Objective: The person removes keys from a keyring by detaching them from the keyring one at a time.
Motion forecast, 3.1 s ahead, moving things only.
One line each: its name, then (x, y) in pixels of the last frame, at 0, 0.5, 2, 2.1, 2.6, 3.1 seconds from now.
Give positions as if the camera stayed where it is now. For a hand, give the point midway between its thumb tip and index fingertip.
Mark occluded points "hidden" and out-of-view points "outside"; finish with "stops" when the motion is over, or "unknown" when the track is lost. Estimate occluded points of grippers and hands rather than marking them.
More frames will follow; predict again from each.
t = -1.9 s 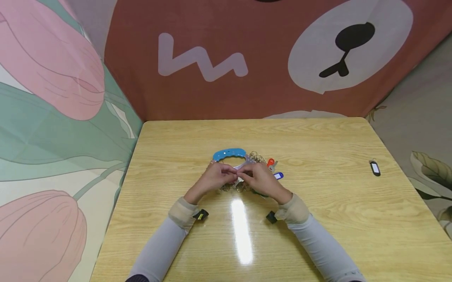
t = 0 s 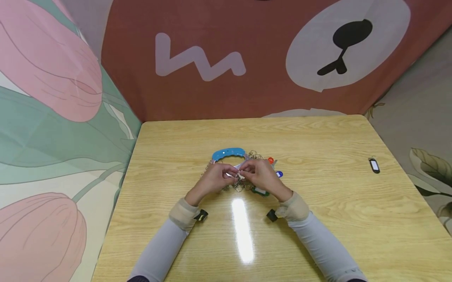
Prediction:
right hand: (241, 174) (240, 175) (241, 172) (241, 173) (243, 172) (248, 168)

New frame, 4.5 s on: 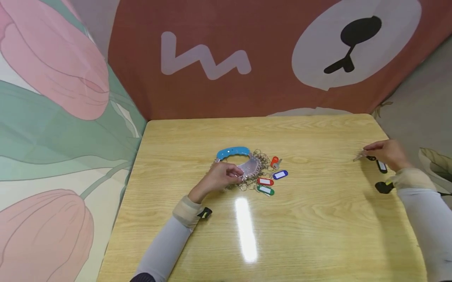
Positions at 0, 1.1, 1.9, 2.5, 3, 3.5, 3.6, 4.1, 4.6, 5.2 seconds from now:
key with small black fob: (366, 156) (365, 162) (367, 165) stops
key with green tag: (266, 190) (266, 190) (266, 190) (266, 190) (263, 189) (261, 189) (260, 190) (260, 190) (258, 188) (253, 189)
left hand: (245, 179) (244, 179) (241, 176) (243, 176) (252, 190) (249, 193) (247, 194) (248, 189) (253, 187) (253, 184)
right hand: (367, 151) (373, 157) (370, 155) (285, 174) (266, 194) (264, 193) (265, 194) (266, 193) (261, 192) (255, 187)

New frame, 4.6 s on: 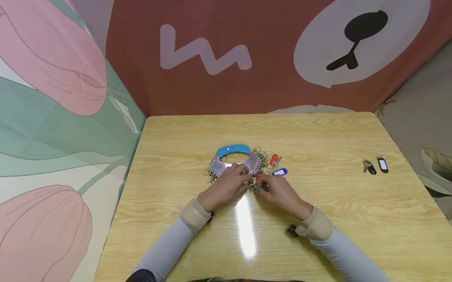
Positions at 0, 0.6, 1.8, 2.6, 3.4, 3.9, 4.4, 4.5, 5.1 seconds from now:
left hand: (252, 185) (252, 182) (251, 178) (252, 174) stops
right hand: (260, 191) (254, 186) (252, 183) (252, 180) (253, 180) stops

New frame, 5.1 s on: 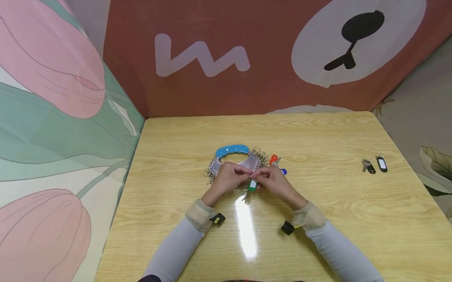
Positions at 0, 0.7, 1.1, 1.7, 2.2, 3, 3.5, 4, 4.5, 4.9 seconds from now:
key with green tag: (253, 185) (258, 178) (260, 181) (257, 180) (263, 174) stops

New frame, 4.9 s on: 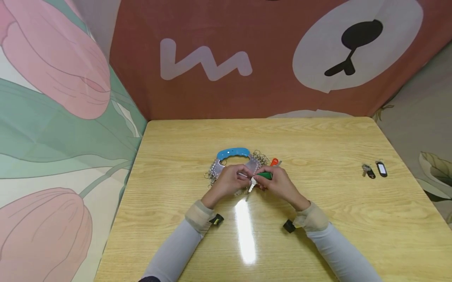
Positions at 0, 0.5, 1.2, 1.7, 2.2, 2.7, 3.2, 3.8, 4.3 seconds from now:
key with green tag: (263, 176) (264, 176) (263, 176) (264, 176) (264, 177) (263, 177) (268, 174) (269, 169) (287, 165)
right hand: (256, 179) (256, 179) (256, 179) (256, 178) (255, 180) (256, 179) (260, 175) (270, 165) (294, 157)

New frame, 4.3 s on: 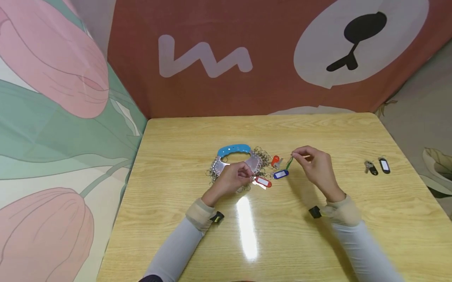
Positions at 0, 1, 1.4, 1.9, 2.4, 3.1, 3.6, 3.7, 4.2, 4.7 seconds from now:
key with green tag: (289, 163) (360, 167) (360, 166) (353, 165) stops
key with red tag: (263, 182) (263, 182) (263, 182) (263, 182) (263, 182) (260, 181) (260, 182) (260, 182) (261, 180) (266, 172)
right hand: (295, 154) (358, 155) (360, 156) (357, 156) (306, 159) (259, 182) (261, 183) (261, 182) (262, 182) (264, 176)

